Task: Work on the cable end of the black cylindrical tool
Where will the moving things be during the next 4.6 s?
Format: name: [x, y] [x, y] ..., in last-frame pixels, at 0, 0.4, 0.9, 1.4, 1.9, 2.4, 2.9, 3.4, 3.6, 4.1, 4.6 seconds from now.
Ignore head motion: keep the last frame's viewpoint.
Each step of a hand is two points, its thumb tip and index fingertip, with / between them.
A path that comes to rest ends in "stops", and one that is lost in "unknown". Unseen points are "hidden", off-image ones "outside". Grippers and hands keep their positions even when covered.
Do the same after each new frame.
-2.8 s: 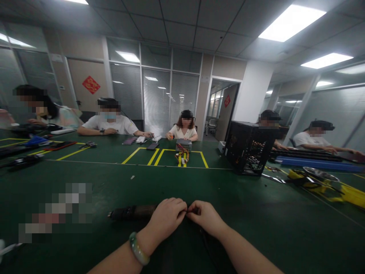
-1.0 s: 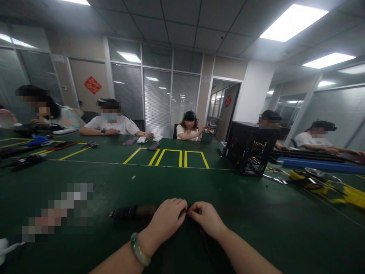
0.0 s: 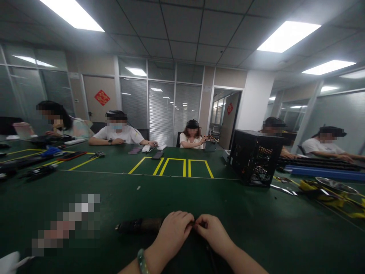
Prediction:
black cylindrical tool with cable: [156, 225] [155, 225] [156, 225] [155, 225] [155, 225] [155, 225] [153, 226] [150, 241] [145, 264] outside outside
left hand: [190, 226]/[193, 225] [190, 228]/[191, 228] [190, 227]/[190, 225] [189, 227]/[190, 224] [189, 227]/[190, 223] [189, 227]/[190, 225] [190, 229]/[187, 222] [193, 248]/[190, 238] outside/[192, 261] outside outside
right hand: [197, 225]/[196, 228] [194, 226]/[195, 230] [193, 225]/[194, 230] [193, 225]/[193, 230] [193, 225]/[193, 229] [193, 225]/[194, 230] [194, 226]/[195, 230] [197, 244]/[197, 249] [199, 267]/[200, 271] outside outside

